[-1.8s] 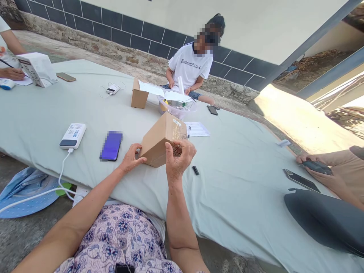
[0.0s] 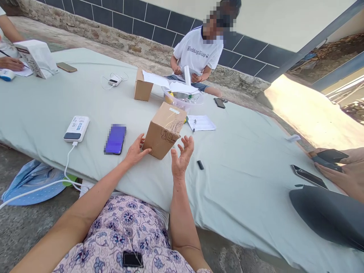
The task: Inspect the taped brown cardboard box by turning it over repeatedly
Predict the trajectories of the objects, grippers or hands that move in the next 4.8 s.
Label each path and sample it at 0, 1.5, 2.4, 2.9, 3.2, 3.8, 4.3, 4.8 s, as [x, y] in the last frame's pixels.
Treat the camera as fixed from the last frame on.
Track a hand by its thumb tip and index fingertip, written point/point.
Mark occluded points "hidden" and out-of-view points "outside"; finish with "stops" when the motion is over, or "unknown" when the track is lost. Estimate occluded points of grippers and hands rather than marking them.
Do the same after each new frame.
black marker pen: hidden [176, 152] hidden hidden hidden [185, 153] [181, 155] [174, 157]
phone with purple screen: [115, 140] [115, 140] [115, 140] [115, 140] [115, 140] [115, 140] [120, 140] [124, 140]
left hand: [150, 149]/[145, 133] [146, 149]/[147, 134] [146, 150]/[148, 135] [147, 150]/[148, 136] [142, 150]/[148, 137] [114, 134]/[106, 128] [113, 139]/[114, 139] [118, 138]/[117, 137]
right hand: [173, 148]/[187, 136] [180, 154]/[182, 149] [178, 153]/[182, 147] [191, 157]/[190, 154] [177, 158]/[175, 152] [177, 155]/[180, 151] [174, 158]/[177, 154] [181, 157]/[186, 151]

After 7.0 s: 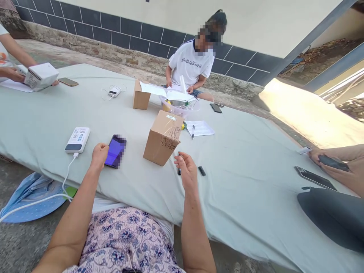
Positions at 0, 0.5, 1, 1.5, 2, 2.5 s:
left hand: [109, 149]/[109, 147] [143, 158]/[142, 146] [150, 157]/[147, 145] [157, 160]/[147, 143] [160, 158]/[149, 142] [159, 150]/[153, 137]
right hand: [179, 156]/[177, 153] [167, 160]/[169, 155] [171, 163]/[174, 154] [164, 166]/[171, 154] [169, 167]/[175, 153] [173, 154]/[177, 146]

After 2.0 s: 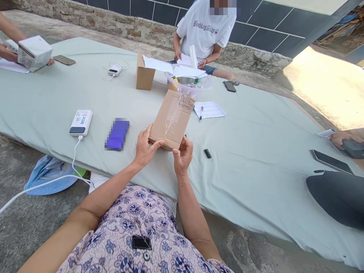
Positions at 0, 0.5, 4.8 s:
left hand: [165, 140]/[154, 124] [164, 132]/[158, 119] unknown
right hand: [175, 149]/[181, 135] [179, 136]/[184, 128] [178, 104]/[178, 103]

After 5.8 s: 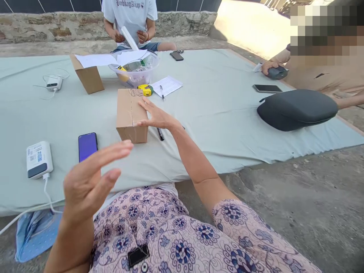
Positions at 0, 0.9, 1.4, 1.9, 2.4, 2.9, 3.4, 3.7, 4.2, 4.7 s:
taped brown cardboard box: [133, 115] [133, 115] [133, 115] [131, 118] [131, 118] [123, 118] [130, 119] stops
right hand: [135, 126]/[137, 102] [138, 127]/[142, 117] [139, 127]/[141, 117] [140, 129]/[141, 117] [145, 132]/[146, 120] [144, 135]/[144, 127] [142, 128]/[142, 124] [137, 129]/[141, 124] [145, 126]/[143, 123] [150, 127]/[150, 121]

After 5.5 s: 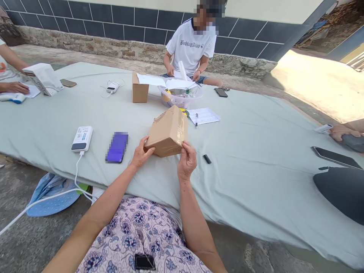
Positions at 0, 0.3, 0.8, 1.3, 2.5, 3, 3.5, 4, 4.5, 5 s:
taped brown cardboard box: [168, 132] [166, 131] [169, 130] [169, 135] [157, 129] [161, 133] [164, 135] [163, 138] [162, 137] [157, 134]
left hand: [154, 148]/[148, 136] [154, 146]/[147, 134] [165, 142]/[157, 130] [168, 146]/[157, 136] [152, 135]/[143, 128] [140, 136]/[140, 135] [145, 136]/[147, 139] [146, 136]/[146, 143] [145, 138]/[145, 144] [137, 136]/[141, 138]
right hand: [183, 149]/[181, 143] [179, 148]/[173, 143] [178, 148]/[176, 143] [173, 148]/[176, 148] [169, 148]/[169, 141] [173, 150]/[171, 147] [177, 150]/[175, 147] [172, 151]/[170, 148] [172, 151]/[172, 146] [168, 151]/[173, 143]

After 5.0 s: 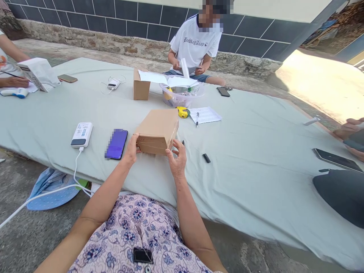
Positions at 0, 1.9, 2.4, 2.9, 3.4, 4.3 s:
taped brown cardboard box: [157, 131] [164, 134] [167, 137] [166, 141] [160, 140] [159, 136]
right hand: [167, 149]/[173, 141] [164, 155]/[164, 153] [174, 152]/[193, 139] [191, 146]/[193, 142] [185, 146]/[185, 144] [184, 146]/[181, 144]

